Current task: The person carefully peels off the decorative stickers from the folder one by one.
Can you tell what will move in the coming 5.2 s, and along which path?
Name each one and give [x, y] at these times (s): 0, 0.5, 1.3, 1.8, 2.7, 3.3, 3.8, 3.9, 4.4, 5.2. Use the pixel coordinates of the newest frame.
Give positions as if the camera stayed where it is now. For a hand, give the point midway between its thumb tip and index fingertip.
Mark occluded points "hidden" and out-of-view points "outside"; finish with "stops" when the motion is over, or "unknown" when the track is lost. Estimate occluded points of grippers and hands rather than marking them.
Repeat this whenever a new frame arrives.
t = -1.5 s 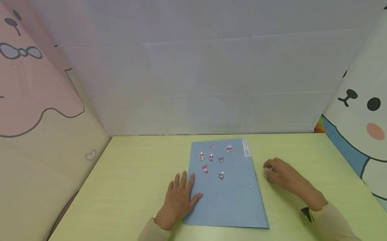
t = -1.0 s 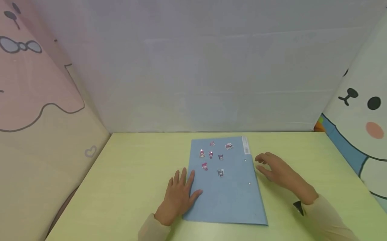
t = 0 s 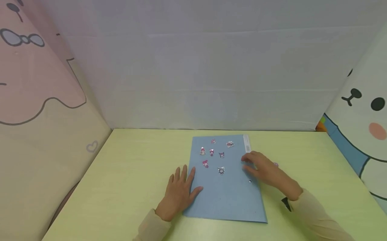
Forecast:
black cartoon character sticker: [221, 171] [221, 171] [221, 171] [221, 172] [221, 171] [221, 171] [222, 170] [224, 169] [230, 168] [240, 163]
right hand: [243, 165] [235, 166] [223, 170] [221, 172] [221, 172] [222, 170] [224, 168] [225, 167] [232, 166] [242, 163]

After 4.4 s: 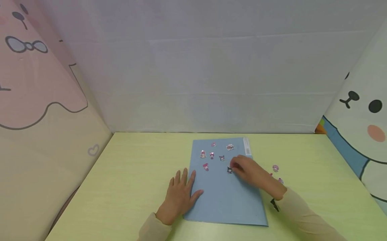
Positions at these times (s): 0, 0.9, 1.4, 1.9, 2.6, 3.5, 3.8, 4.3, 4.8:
black cartoon character sticker: [230, 170] [240, 165] [249, 163] [255, 161] [263, 164] stops
right hand: [232, 169] [242, 165] [250, 162] [257, 160] [263, 163] [265, 165] [265, 166] [263, 166] [258, 160]

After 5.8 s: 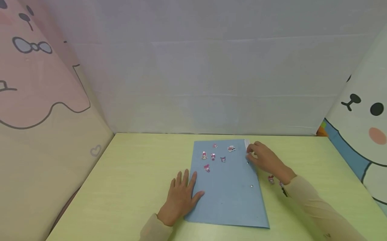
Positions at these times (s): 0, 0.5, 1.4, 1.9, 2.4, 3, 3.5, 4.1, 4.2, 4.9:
wide white cartoon sticker: [232, 149] [232, 149] [232, 149] [231, 149] [231, 150] [230, 150] [231, 150] [240, 148] [241, 147] [251, 148]
right hand: [247, 155] [241, 153] [233, 150] [232, 149] [231, 149] [231, 148] [233, 147] [241, 146] [242, 146] [253, 146]

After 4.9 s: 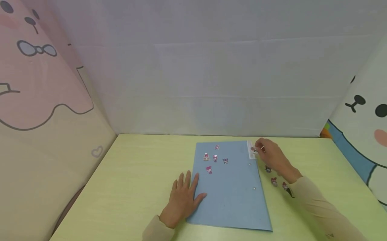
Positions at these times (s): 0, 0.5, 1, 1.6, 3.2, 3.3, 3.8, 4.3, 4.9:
wide white cartoon sticker: [254, 150] [262, 151] [270, 156] [272, 159] stops
right hand: [255, 148] [264, 150] [271, 154] [273, 158] [269, 161] [269, 161] [263, 166] [256, 172] [250, 181]

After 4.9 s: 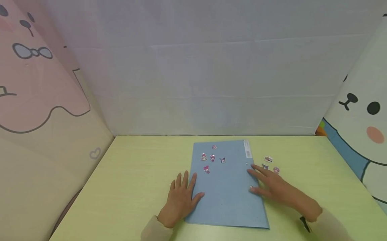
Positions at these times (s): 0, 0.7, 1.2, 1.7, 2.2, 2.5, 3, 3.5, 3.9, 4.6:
left hand: [198, 184] [198, 184] [198, 182] [199, 180] [200, 174] [201, 170] [203, 168] [204, 167] [203, 167] [199, 167]

